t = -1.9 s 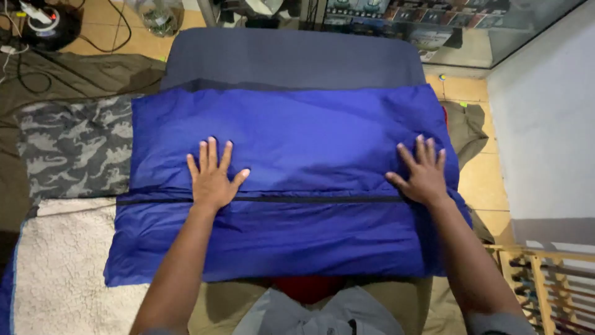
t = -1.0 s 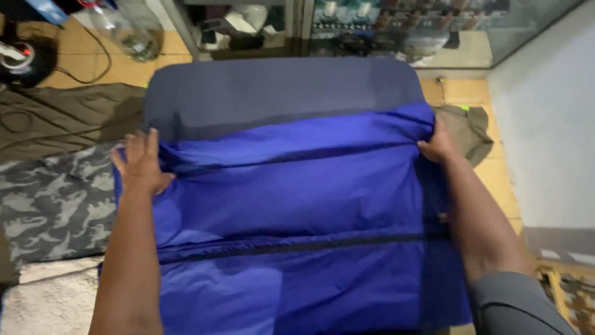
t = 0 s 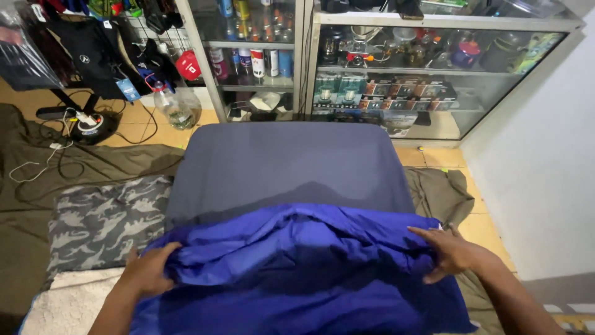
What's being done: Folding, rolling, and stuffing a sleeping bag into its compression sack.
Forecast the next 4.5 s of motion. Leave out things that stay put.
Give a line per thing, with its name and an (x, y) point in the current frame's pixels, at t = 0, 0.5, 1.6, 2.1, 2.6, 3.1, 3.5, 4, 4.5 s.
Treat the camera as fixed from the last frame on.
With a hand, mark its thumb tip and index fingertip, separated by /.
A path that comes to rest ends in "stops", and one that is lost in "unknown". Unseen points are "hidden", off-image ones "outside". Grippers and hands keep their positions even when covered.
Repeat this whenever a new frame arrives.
blue sleeping bag: (302, 274) (300, 269) (301, 278) (295, 275) (298, 273) (288, 277) (284, 273) (295, 275) (297, 274)
left hand: (179, 285)/(181, 246) (165, 250)/(168, 238) (163, 260)/(168, 257) (165, 247)/(166, 249) (305, 229)/(280, 212) (303, 240)/(279, 221) (300, 242)/(279, 223) (304, 240)/(278, 221) (220, 230)/(197, 217)
right hand: (427, 283)/(409, 228) (410, 243)/(408, 230) (437, 252)/(433, 249) (421, 262)/(420, 257) (419, 254)/(416, 253) (348, 245)/(353, 231) (314, 237)/(324, 219) (392, 237)/(408, 219) (393, 237)/(409, 219)

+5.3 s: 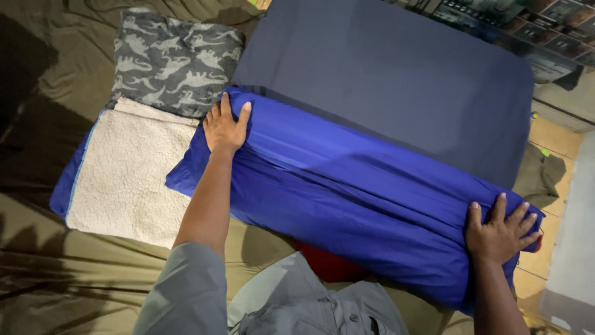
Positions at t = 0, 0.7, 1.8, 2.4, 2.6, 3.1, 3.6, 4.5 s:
blue sleeping bag: (353, 195) (352, 195) (354, 202) (383, 170) (396, 124) (379, 125) (380, 125) (376, 132)
left hand: (247, 104)/(223, 94) (230, 100)/(215, 103) (228, 124)/(216, 127) (322, 13)/outside outside (420, 124)/(411, 97) (372, 251)/(375, 220) (339, 212)/(326, 204)
right hand: (476, 205)/(504, 196) (478, 205)/(505, 196) (494, 239)/(497, 243) (514, 259)/(512, 245) unknown

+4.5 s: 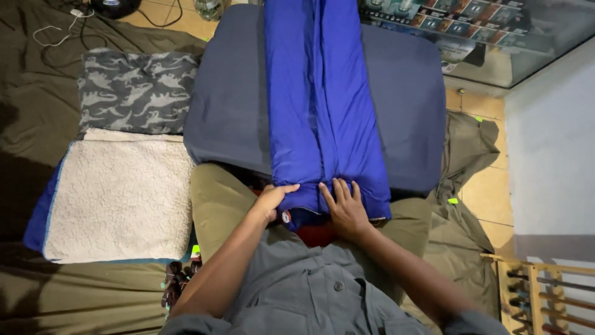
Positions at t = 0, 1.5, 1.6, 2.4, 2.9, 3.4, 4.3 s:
blue sleeping bag: (321, 112) (322, 94) (323, 94) (316, 93) (316, 88) (322, 74) (320, 79)
left hand: (305, 186)/(295, 186) (320, 182)/(322, 162) (318, 179)/(322, 161) (337, 173)/(339, 151) (320, 175)/(331, 137) (322, 163)/(325, 139) (292, 171)/(298, 129)
right hand: (326, 209)/(321, 184) (333, 185)/(330, 158) (329, 207)/(337, 160) (345, 169)/(330, 166) (341, 162)/(335, 159) (330, 148)/(328, 130) (346, 160)/(340, 132)

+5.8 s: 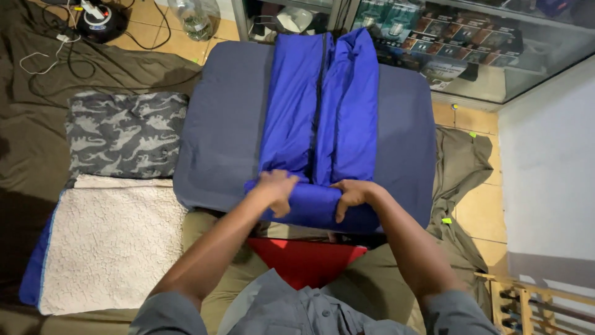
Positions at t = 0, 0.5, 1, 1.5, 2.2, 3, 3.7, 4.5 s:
blue sleeping bag: (318, 135) (319, 135) (312, 134) (311, 132) (314, 128) (317, 130) (318, 125) (317, 120)
left hand: (281, 217)/(295, 181) (308, 224)/(304, 188) (305, 226)/(300, 190) (309, 225)/(312, 170) (311, 209)/(316, 164) (314, 201)/(313, 187) (322, 193)/(315, 175) (310, 199)/(311, 161)
right hand: (339, 221)/(326, 195) (322, 176)/(330, 173) (310, 177)/(308, 177) (315, 177)/(313, 184) (305, 180)/(319, 166) (340, 230)/(324, 190) (344, 206)/(327, 170) (341, 196)/(327, 161)

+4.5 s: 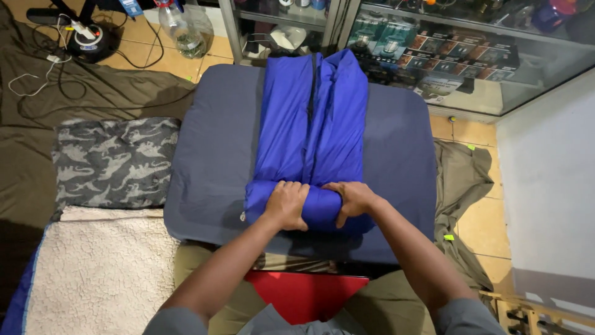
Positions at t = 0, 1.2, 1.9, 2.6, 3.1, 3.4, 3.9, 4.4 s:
left hand: (305, 229)/(305, 189) (307, 218)/(306, 183) stops

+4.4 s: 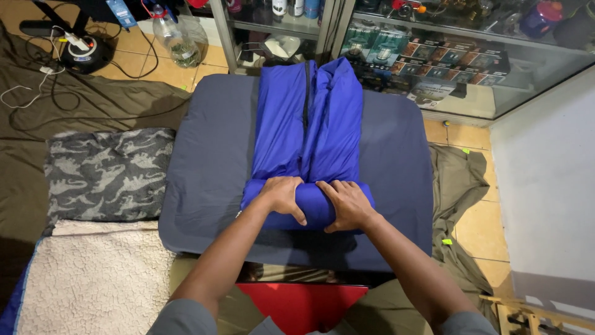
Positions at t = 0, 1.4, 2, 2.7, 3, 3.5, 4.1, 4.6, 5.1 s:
blue sleeping bag: (308, 149) (309, 151) (308, 151) (308, 150) (308, 151) (307, 151) (307, 151) (307, 153) (312, 189)
left hand: (305, 222)/(303, 188) (305, 223)/(303, 187) (305, 223)/(303, 187) (304, 223)/(302, 187) (304, 223)/(303, 187) (307, 228)/(304, 181) (270, 227)/(272, 179) (270, 228)/(271, 189) (275, 260)/(277, 229)
right hand: (328, 232)/(318, 183) (328, 232)/(319, 182) (328, 232)/(318, 183) (327, 232)/(318, 183) (327, 232)/(318, 183) (327, 233)/(318, 183) (325, 230)/(317, 180) (326, 234)/(318, 183) (336, 267)/(323, 216)

